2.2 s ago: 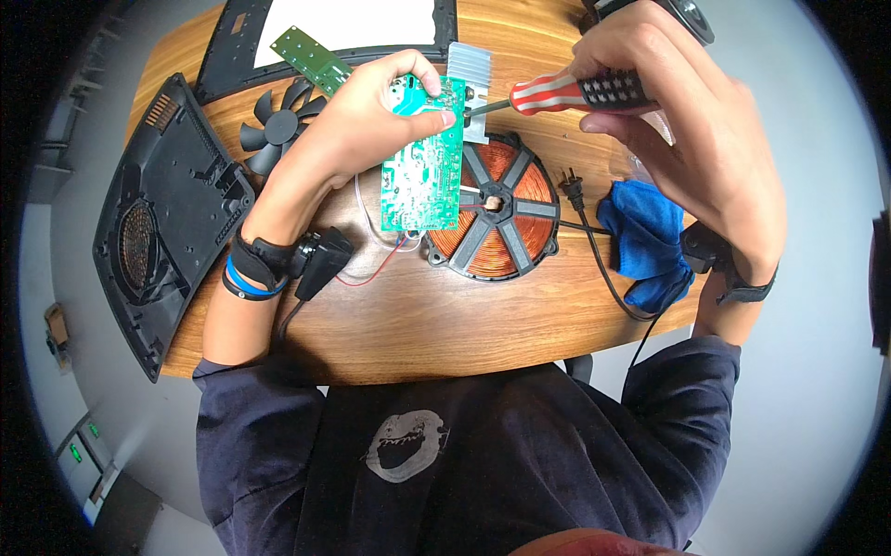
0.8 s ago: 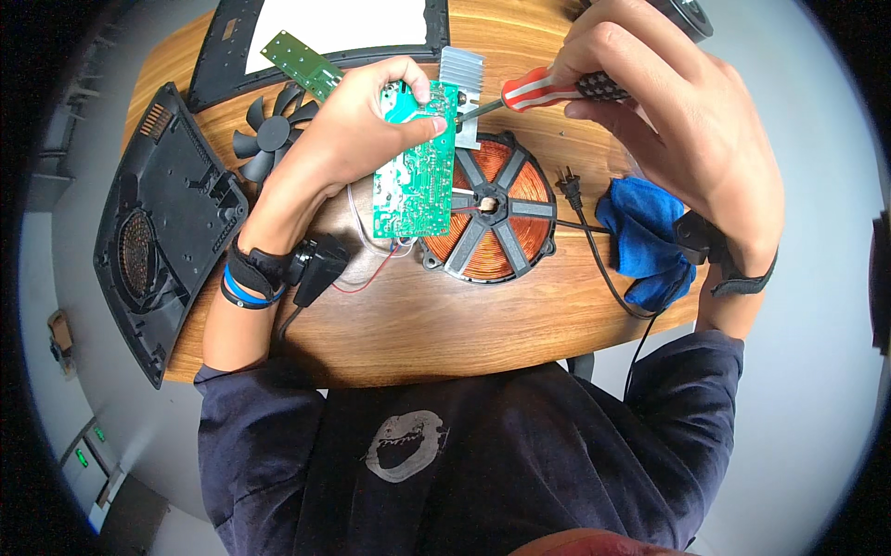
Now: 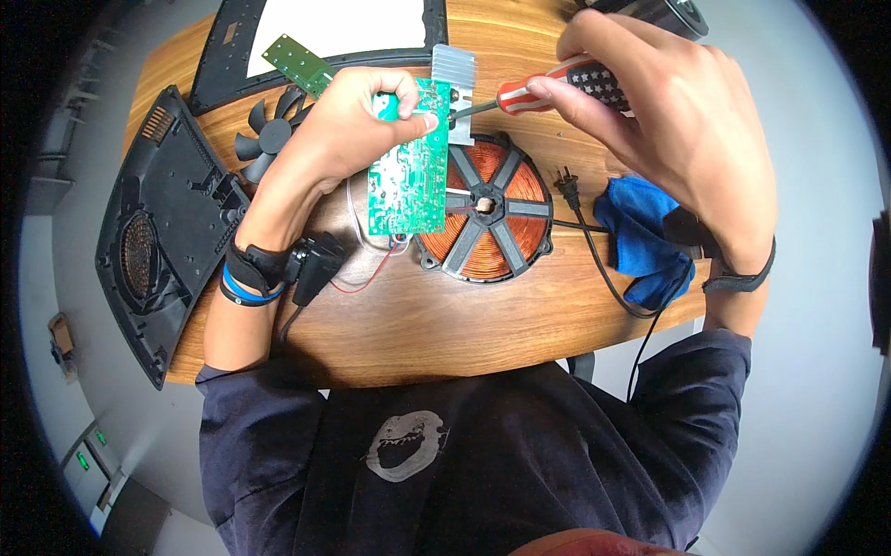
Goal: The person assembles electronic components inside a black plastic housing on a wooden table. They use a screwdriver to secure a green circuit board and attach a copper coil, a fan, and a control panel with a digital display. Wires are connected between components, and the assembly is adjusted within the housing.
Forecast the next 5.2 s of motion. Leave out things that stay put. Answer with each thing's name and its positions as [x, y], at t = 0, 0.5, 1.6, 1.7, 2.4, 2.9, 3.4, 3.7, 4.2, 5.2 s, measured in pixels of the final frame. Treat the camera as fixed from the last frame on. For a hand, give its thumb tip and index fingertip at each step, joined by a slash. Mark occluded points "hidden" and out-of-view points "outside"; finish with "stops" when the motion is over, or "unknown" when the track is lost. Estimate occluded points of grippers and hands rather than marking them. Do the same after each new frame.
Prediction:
stars-and-stripes screwdriver: [544, 92] [537, 88] [536, 77] [532, 76] [558, 64] [563, 70] [543, 84] hidden hidden [543, 82]
left hand: [436, 127]/[396, 124] [429, 121]/[391, 126] [419, 117]/[376, 121] [418, 117]/[376, 122] [422, 122]/[383, 122] [422, 120]/[417, 87] [432, 130]/[434, 87] [433, 132]/[430, 87] [434, 133]/[431, 89] [427, 128]/[425, 83]
right hand: [577, 106]/[616, 68] [575, 125]/[603, 69] [565, 94]/[602, 41] [563, 95]/[599, 42] [582, 78]/[635, 45] [587, 88]/[605, 69] [523, 100]/[522, 74] [480, 120]/[476, 99] [483, 125]/[484, 99] [531, 86]/[527, 76]

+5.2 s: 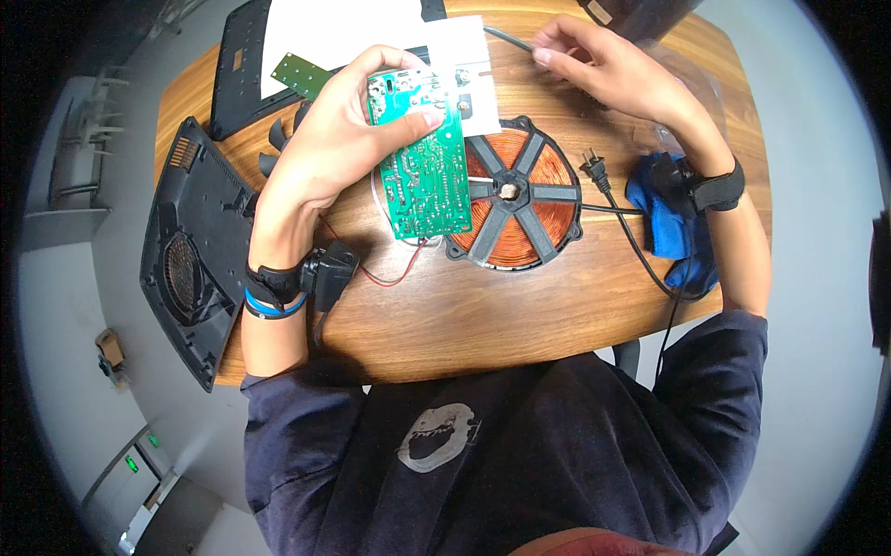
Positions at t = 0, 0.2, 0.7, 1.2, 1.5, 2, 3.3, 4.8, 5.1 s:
stars-and-stripes screwdriver: [555, 58] [558, 51] [560, 22] [523, 62] [516, 66] [517, 53] [536, 96] [590, 65] [590, 65]
left hand: [438, 122]/[429, 77] [431, 113]/[423, 73] [426, 108]/[414, 70] [424, 105]/[412, 73] [426, 106]/[413, 73] [434, 109]/[420, 73] [426, 103]/[412, 65] [437, 129]/[426, 80] [444, 126]/[431, 74]
right hand: [542, 64]/[538, 54] [571, 68]/[574, 41] [597, 49]/[589, 19] [588, 69]/[548, 36] [579, 72]/[543, 40] [593, 54]/[555, 5] [580, 124]/[549, 66] [566, 98]/[552, 67] [501, 125]/[510, 114]

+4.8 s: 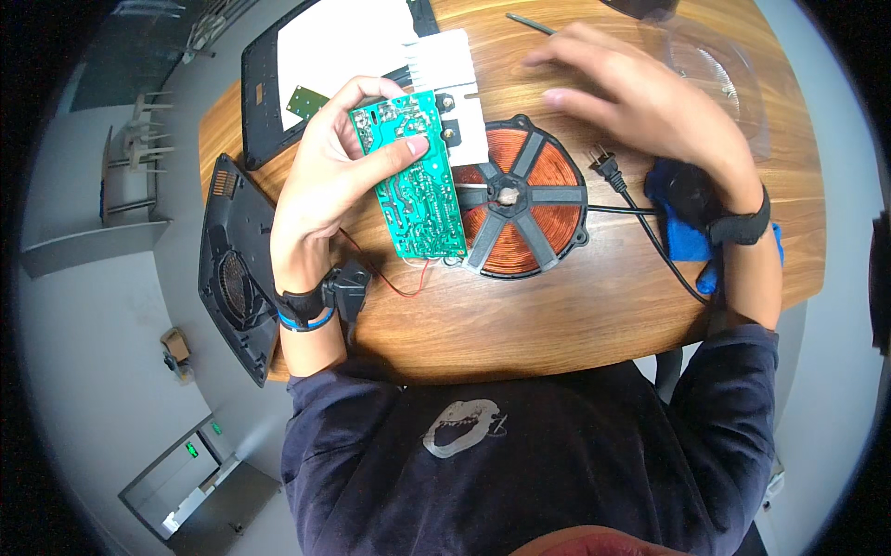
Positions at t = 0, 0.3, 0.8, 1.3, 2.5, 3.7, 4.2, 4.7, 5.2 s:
main circuit board with heat sink: [412, 174] [410, 169] [407, 167] [404, 164] [461, 245] [441, 252] [452, 234] [478, 227] [462, 252]
round copper induction coil: [508, 196] [508, 196] [508, 196] [511, 191] [542, 152] [526, 177] [530, 171] [550, 164] [552, 196]
black plastic housing base with vents: [248, 265] [248, 265] [248, 265] [248, 265] [248, 265] [248, 265] [259, 260] [261, 263] [281, 261]
left hand: [422, 148]/[408, 101] [424, 146]/[407, 95] [430, 157]/[404, 79] [414, 146]/[393, 77] [458, 299]/[464, 280] [313, 252]/[270, 211] [327, 273]/[300, 223] [330, 284]/[305, 236] [363, 306]/[342, 256]
right hand: [562, 90]/[541, 58] [480, 135]/[494, 120] [484, 136]/[497, 118] [545, 166]/[517, 110] [616, 159]/[614, 126] [533, 299]/[465, 266] [530, 296]/[438, 281] [535, 264]/[469, 266] [399, 166]/[335, 150]

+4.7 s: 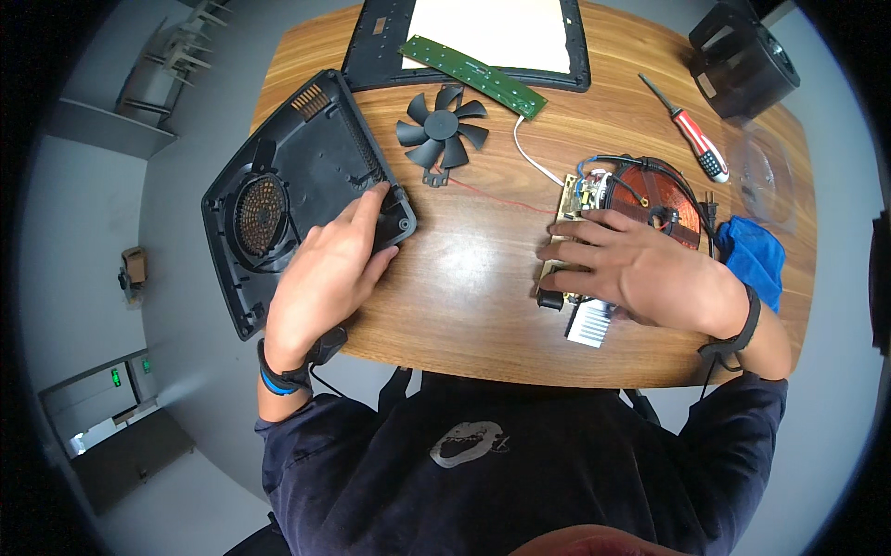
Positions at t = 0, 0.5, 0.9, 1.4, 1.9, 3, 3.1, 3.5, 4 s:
main circuit board with heat sink: [578, 245] [560, 262] stops
round copper induction coil: [653, 214] [646, 240] [646, 240] [646, 240] [646, 240] [646, 240] [646, 240] [653, 242] [655, 249]
black cooling fan: [441, 126] [439, 125] [484, 148] [570, 172] [583, 201] [553, 206] stops
narrow control panel board with display: [475, 75] [475, 75] [475, 75] [475, 75] [475, 75] [475, 63] [480, 66] [480, 66] [523, 101]
black plastic housing base with vents: [303, 199] [331, 205] [343, 206] [373, 205] [374, 219] [382, 217] [381, 215] [388, 224] [388, 224]
left hand: [390, 250]/[385, 187] [424, 285]/[425, 223] [443, 301]/[446, 238] [475, 331]/[487, 264] [466, 373]/[504, 298] [301, 312]/[303, 251] [308, 313]/[314, 249] [410, 199]/[460, 136] [513, 115]/[536, 98]
right hand: [607, 294]/[554, 278] [505, 161]/[456, 117] [514, 158]/[465, 147] [607, 207]/[561, 173] [601, 239]/[585, 204] [549, 118]/[554, 99] [570, 133]/[565, 101] [630, 220]/[599, 140] [632, 225]/[630, 158]

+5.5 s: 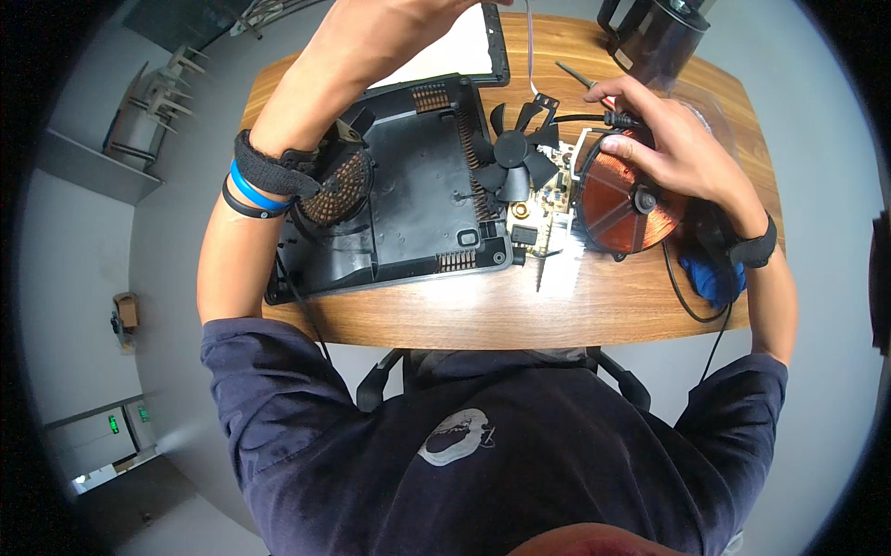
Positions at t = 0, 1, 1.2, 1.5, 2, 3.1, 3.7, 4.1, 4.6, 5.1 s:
main circuit board with heat sink: [540, 206] [540, 206] [540, 206] [540, 206] [549, 202] [321, 134] [328, 178] [330, 174] [326, 161] [326, 161]
round copper induction coil: [636, 196] [614, 198] [615, 199] [612, 203] [620, 204] [523, 112] [436, 138] [434, 153] stops
narrow control panel board with display: hidden [610, 80] [618, 100] [591, 75] [601, 80] outside [383, 30] [391, 53] [366, 51] [352, 61]
black power cord with plug: [672, 281] [671, 272] [670, 273] [668, 274] [669, 272] [598, 304] [565, 314] [563, 305] stops
left hand: outside [586, 82]/[644, 75] [610, 111]/[658, 93] [573, 82]/[589, 37] [550, 176]/[550, 142] [404, 41]/[426, 21] [360, 113]/[367, 102] [355, 135]/[353, 122] [358, 81]/[354, 64] [349, 70]/[349, 68]
right hand: [605, 141]/[595, 93] [600, 164]/[604, 116] [606, 170]/[606, 124] [606, 169]/[612, 126] [619, 178]/[628, 134] [530, 83]/[542, 18] [397, 95]/[397, 73] [396, 97]/[406, 94] [388, 79]/[390, 79] [422, 109]/[414, 82]

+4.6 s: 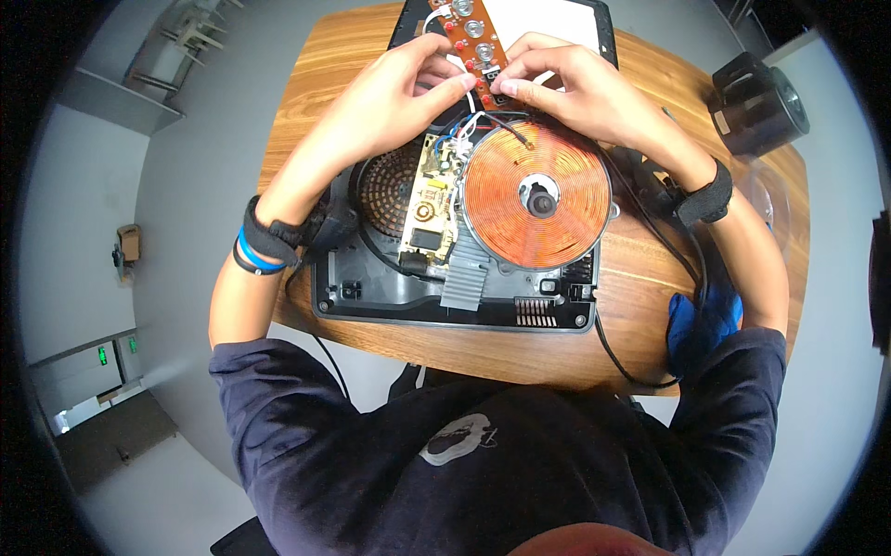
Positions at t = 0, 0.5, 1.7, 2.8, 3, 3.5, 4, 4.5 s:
round copper induction coil: [537, 193] [535, 190] [560, 204] stops
narrow control panel board with display: [475, 42] [455, 48] [449, 60] [298, 154] [292, 143] [309, 94] [341, 36] [333, 18]
left hand: [467, 82]/[461, 54] [458, 64]/[453, 58] [451, 76]/[434, 60] [291, 103]/[333, 79] [299, 97]/[335, 74] [310, 80]/[337, 53] [314, 32]/[338, 18] [317, 20]/outside
right hand: [505, 91]/[502, 87] [533, 136]/[527, 99] [589, 170]/[579, 124] [600, 145]/[597, 123] [608, 153]/[599, 124] [565, 140]/[556, 115] [584, 225]/[567, 198] [576, 239]/[563, 209]

